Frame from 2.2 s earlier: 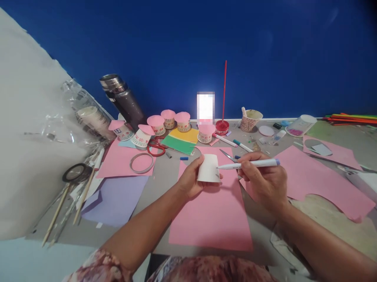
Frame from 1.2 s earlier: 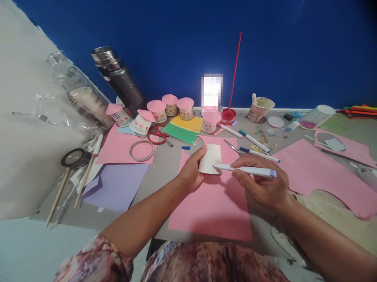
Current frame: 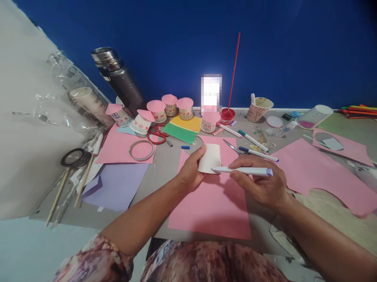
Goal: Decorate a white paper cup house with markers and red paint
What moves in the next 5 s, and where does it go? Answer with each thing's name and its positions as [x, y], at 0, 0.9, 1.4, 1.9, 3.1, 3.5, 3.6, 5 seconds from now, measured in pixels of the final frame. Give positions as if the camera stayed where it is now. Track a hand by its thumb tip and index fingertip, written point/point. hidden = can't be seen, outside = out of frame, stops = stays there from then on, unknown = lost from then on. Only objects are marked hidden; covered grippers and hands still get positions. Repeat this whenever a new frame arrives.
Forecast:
white marker with lavender end: [242, 170] [245, 173] [246, 166] [249, 166] [243, 172] [240, 175] stops
right hand: [231, 169]/[228, 170] [234, 170]/[230, 172] [234, 165]/[232, 167] [237, 164]/[235, 167] [232, 170]/[228, 171] [229, 175]/[227, 177] [229, 176]/[226, 178] [230, 173]/[227, 175]

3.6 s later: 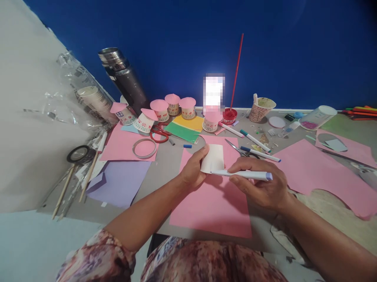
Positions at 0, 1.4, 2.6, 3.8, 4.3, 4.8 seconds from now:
white marker with lavender end: [242, 174] [242, 173] [246, 168] [251, 167] [249, 169] [252, 170]
right hand: [230, 173]/[228, 176] [231, 171]/[228, 173] [237, 164]/[234, 167] [239, 163]/[236, 167] [237, 165]/[233, 167] [238, 166]/[235, 169]

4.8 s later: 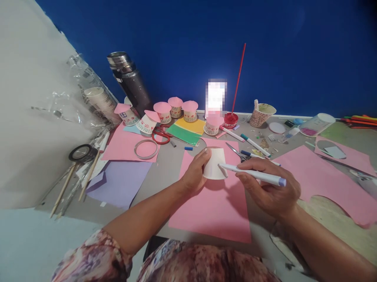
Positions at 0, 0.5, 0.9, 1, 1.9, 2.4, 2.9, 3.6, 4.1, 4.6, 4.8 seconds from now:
right hand: [239, 169]/[236, 172] [237, 170]/[234, 173] [240, 168]/[237, 171] [240, 168]/[238, 172] [242, 169]/[239, 173] [244, 167]/[240, 172] [242, 169]/[240, 173] [242, 169]/[239, 174] [241, 173]/[238, 175] [241, 175]/[240, 180] [241, 174]/[240, 181]

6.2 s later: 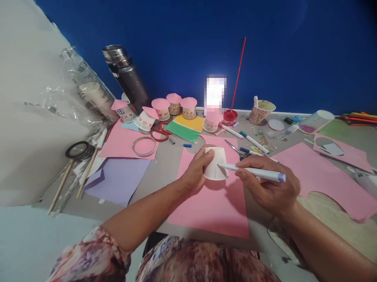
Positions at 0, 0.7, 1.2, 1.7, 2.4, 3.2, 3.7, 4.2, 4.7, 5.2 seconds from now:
white marker with lavender end: [252, 172] [251, 173] [250, 173] [261, 167] [259, 168] [258, 168] [258, 170] [255, 170] [251, 169] [251, 168]
left hand: [216, 148]/[219, 152] [216, 148]/[218, 151] [217, 148]/[217, 151] [215, 147]/[218, 151] [213, 146]/[219, 150] [213, 146]/[219, 151] [215, 147]/[220, 151] [212, 144]/[217, 151] [210, 143]/[215, 151] [214, 146]/[215, 153]
right hand: [238, 166]/[236, 171] [238, 167]/[235, 173] [238, 166]/[235, 172] [248, 160]/[244, 168] [246, 160]/[242, 169] [247, 161]/[243, 171] [247, 162]/[244, 173] [244, 163]/[241, 174] [242, 163]/[240, 174] [240, 162]/[237, 168]

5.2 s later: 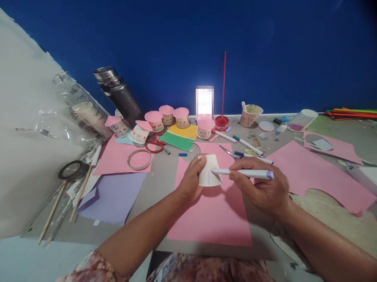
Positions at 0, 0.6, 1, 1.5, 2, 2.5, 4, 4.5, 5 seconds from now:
white marker with lavender end: [243, 173] [241, 174] [241, 175] [252, 163] [247, 178] [244, 180] [250, 183] [250, 179] [248, 185]
right hand: [232, 169]/[230, 175] [230, 171]/[228, 177] [230, 171]/[229, 179] [241, 159]/[240, 168] [236, 175]/[234, 178] [233, 178]/[231, 182] [238, 179]/[236, 187] [239, 176]/[236, 183] [236, 180]/[233, 188]

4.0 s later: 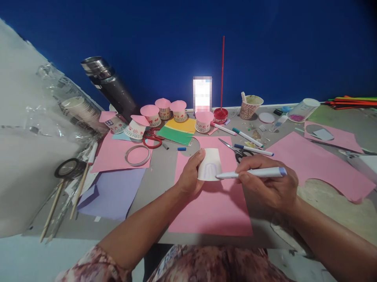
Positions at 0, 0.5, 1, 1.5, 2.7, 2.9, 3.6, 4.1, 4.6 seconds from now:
white marker with lavender end: [251, 174] [250, 170] [249, 176] [249, 173] [249, 171] [246, 178] [245, 180] [251, 168] [250, 171]
left hand: [205, 146]/[212, 155] [207, 148]/[213, 154] [210, 149]/[215, 154] [211, 151]/[215, 155] [214, 151]/[215, 155] [211, 149]/[214, 154] [211, 151]/[214, 155] [212, 150]/[215, 155] [209, 148]/[213, 156]
right hand: [238, 171]/[236, 179] [239, 168]/[236, 175] [236, 172]/[233, 180] [236, 170]/[232, 175] [238, 168]/[234, 176] [233, 174]/[232, 183] [232, 177]/[231, 184] [238, 167]/[234, 173] [238, 167]/[236, 176]

